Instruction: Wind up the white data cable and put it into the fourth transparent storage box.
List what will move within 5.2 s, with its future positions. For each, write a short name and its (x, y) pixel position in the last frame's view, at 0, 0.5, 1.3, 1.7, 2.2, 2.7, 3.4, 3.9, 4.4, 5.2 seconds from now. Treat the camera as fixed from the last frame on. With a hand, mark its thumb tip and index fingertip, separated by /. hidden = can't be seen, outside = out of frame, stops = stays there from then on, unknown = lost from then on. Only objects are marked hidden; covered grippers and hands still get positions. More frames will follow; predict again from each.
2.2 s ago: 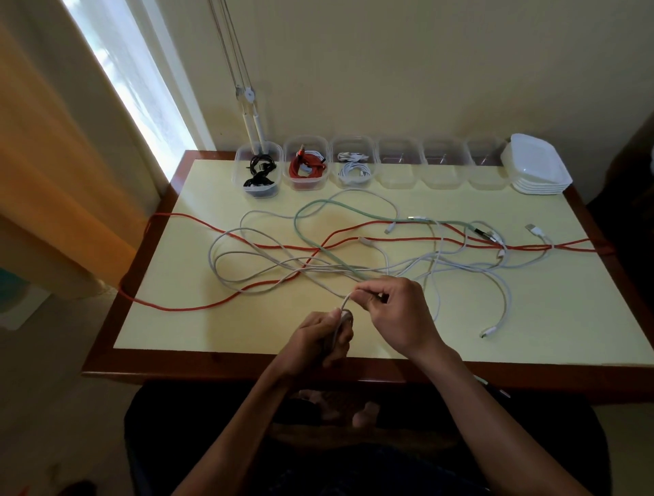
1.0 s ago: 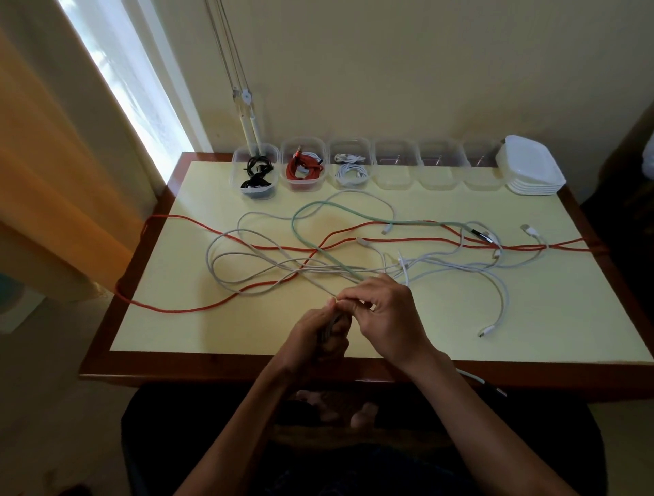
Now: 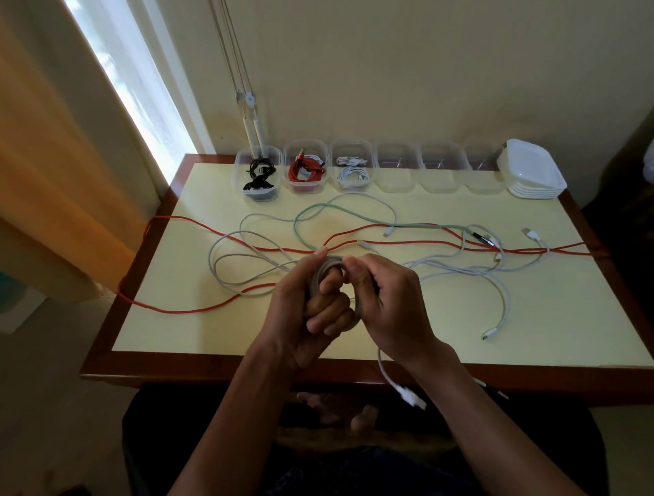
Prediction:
white data cable: (335, 286) (350, 293) (339, 307) (340, 313) (348, 320) (335, 311) (327, 315) (337, 307) (345, 318) (347, 313)
left hand: (325, 249)/(329, 289) (329, 245)/(341, 287) (313, 267)/(324, 303) (318, 274)/(328, 308) (330, 283)/(347, 316) (314, 281)/(324, 304) (307, 277)/(315, 305) (313, 271)/(326, 306) (320, 283)/(336, 313) (325, 279)/(328, 308)
right hand: (354, 256)/(347, 275) (365, 261)/(357, 279) (344, 305)/(341, 304) (355, 299)/(341, 302) (352, 307)/(349, 291) (337, 312)/(339, 333) (358, 304)/(358, 307) (353, 299)/(346, 303) (354, 307)/(344, 309) (354, 307)/(362, 325)

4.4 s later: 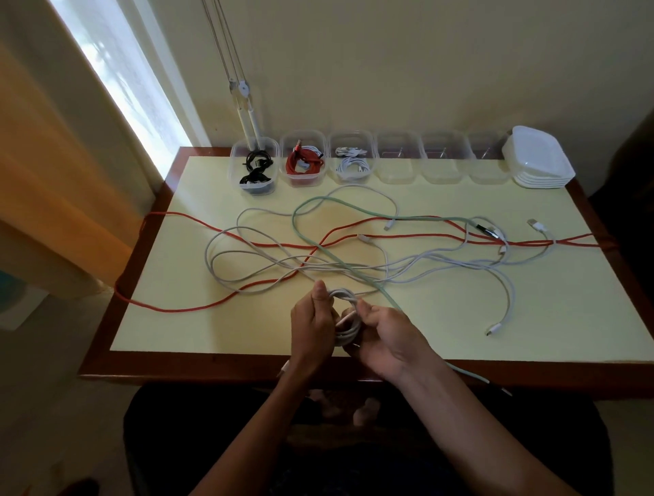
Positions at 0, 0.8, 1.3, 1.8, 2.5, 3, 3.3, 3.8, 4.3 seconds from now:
white data cable: (344, 317) (346, 311) (334, 310) (337, 311) (367, 288) (355, 283) (348, 292) (345, 301) (349, 313)
left hand: (318, 281)/(335, 311) (324, 277)/(327, 306) (318, 274)/(322, 308) (323, 268)/(323, 304) (340, 301)/(345, 323) (323, 291)/(339, 296) (329, 290)/(344, 297) (332, 297)/(341, 302) (334, 307)/(340, 301)
right hand: (353, 305)/(343, 308) (354, 306)/(362, 325) (350, 305)/(347, 326) (344, 295)/(340, 298) (382, 281)/(376, 295) (373, 283)/(364, 286) (359, 299)/(350, 294) (348, 314)/(354, 302) (353, 306)/(355, 325)

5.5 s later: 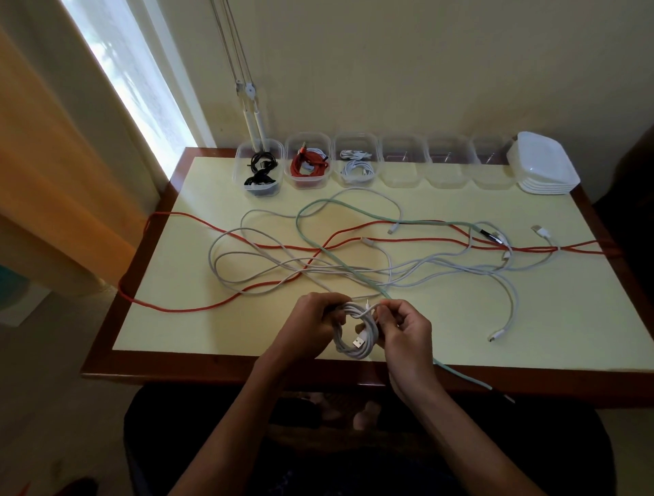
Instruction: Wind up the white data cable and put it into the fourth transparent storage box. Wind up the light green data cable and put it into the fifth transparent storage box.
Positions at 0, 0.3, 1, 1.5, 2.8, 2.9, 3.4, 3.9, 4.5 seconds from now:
white data cable: (355, 329) (344, 317) (356, 308) (391, 285) (403, 159) (404, 152) (398, 168) stops
light green data cable: (320, 248) (320, 248) (320, 248) (320, 248) (320, 248) (320, 248) (320, 248) (320, 248) (353, 262)
left hand: (335, 313)/(353, 311) (325, 305)/(338, 302) (341, 295)/(343, 291) (333, 270)/(336, 269) (339, 224)/(329, 211) (340, 223)/(330, 211) (340, 224)/(330, 210) (334, 211)/(332, 218) (296, 267)/(306, 263)
right hand: (381, 308)/(373, 310) (367, 313)/(359, 312) (371, 311)/(377, 297) (407, 284)/(412, 275) (418, 152)/(416, 145) (421, 142)/(415, 137) (409, 158)/(403, 156) (387, 223)/(381, 224) (387, 291)/(380, 280)

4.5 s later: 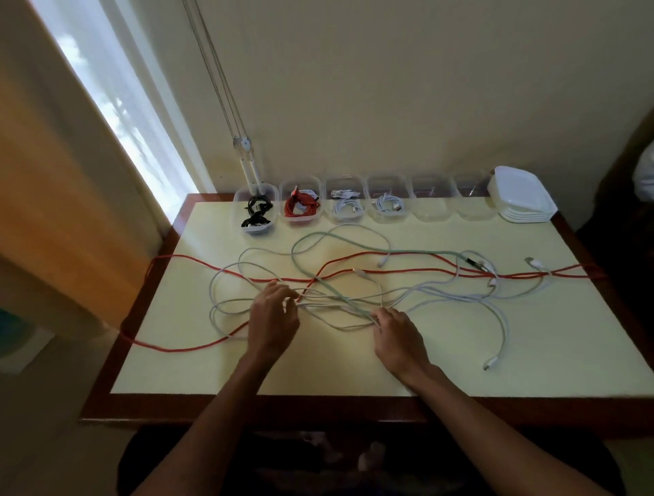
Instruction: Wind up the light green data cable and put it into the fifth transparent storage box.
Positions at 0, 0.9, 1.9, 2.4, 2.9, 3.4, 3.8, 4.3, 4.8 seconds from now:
light green data cable: (342, 297) (374, 327) (364, 369) (418, 368) (401, 352) (377, 363) (369, 361) (333, 379) (367, 386)
left hand: (289, 304)/(299, 299) (337, 362)/(348, 358) (360, 329)/(363, 305) (337, 360)/(337, 359) (315, 355)/(316, 375) (349, 365)/(351, 376) (358, 377)/(364, 376) (274, 331)/(283, 320) (368, 392)/(388, 417)
right hand: (379, 323)/(372, 312) (390, 377)/(384, 373) (384, 415)/(373, 425) (445, 396)/(436, 405) (458, 374)/(440, 374) (384, 369)/(377, 369) (379, 362)/(378, 380) (358, 398)/(360, 425) (379, 355)/(383, 385)

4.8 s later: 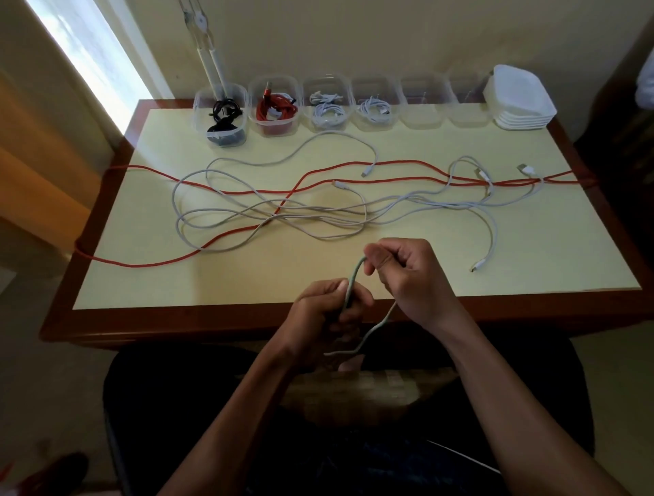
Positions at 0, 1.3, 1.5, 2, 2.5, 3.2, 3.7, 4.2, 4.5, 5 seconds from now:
light green data cable: (352, 284) (344, 292) (346, 288) (328, 279) (336, 282) (341, 276) (304, 286) (339, 303) stops
left hand: (353, 285)/(374, 306) (345, 261)/(361, 305) (352, 270)/(337, 302) (304, 246)/(310, 252) (334, 276)/(345, 291) (334, 259)/(329, 294) (296, 250)/(312, 261) (343, 262)/(345, 316) (352, 267)/(338, 321) (333, 251)/(343, 281)
right hand: (365, 243)/(369, 275) (353, 252)/(364, 290) (348, 254)/(351, 277) (338, 277)/(339, 298) (352, 270)/(354, 299) (355, 260)/(357, 287) (338, 300)/(345, 326) (344, 286)/(359, 283) (339, 286)/(348, 307) (344, 280)/(346, 276)

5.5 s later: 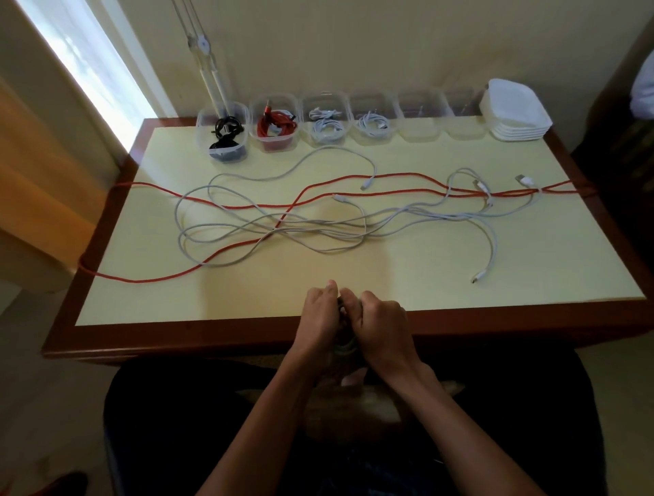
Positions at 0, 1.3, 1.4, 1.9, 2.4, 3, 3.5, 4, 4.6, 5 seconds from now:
light green data cable: (344, 327) (351, 311) (350, 308) (347, 335) (352, 338) (340, 334) (356, 338) (361, 340) (339, 328) (350, 314)
left hand: (329, 276)/(341, 299) (332, 271)/(341, 304) (330, 270)/(340, 299) (333, 286)/(328, 322) (357, 317)/(347, 333) (332, 318)/(328, 334) (351, 324)/(343, 330) (360, 318)/(356, 331) (332, 311)/(332, 323) (346, 309)/(336, 318)
right hand: (339, 286)/(358, 314) (348, 303)/(339, 299) (361, 286)/(344, 295) (342, 302)/(335, 307) (344, 307)/(344, 325) (352, 321)/(354, 316) (361, 335)/(355, 320) (368, 349)/(354, 338) (351, 322)/(353, 273) (357, 314)/(353, 338)

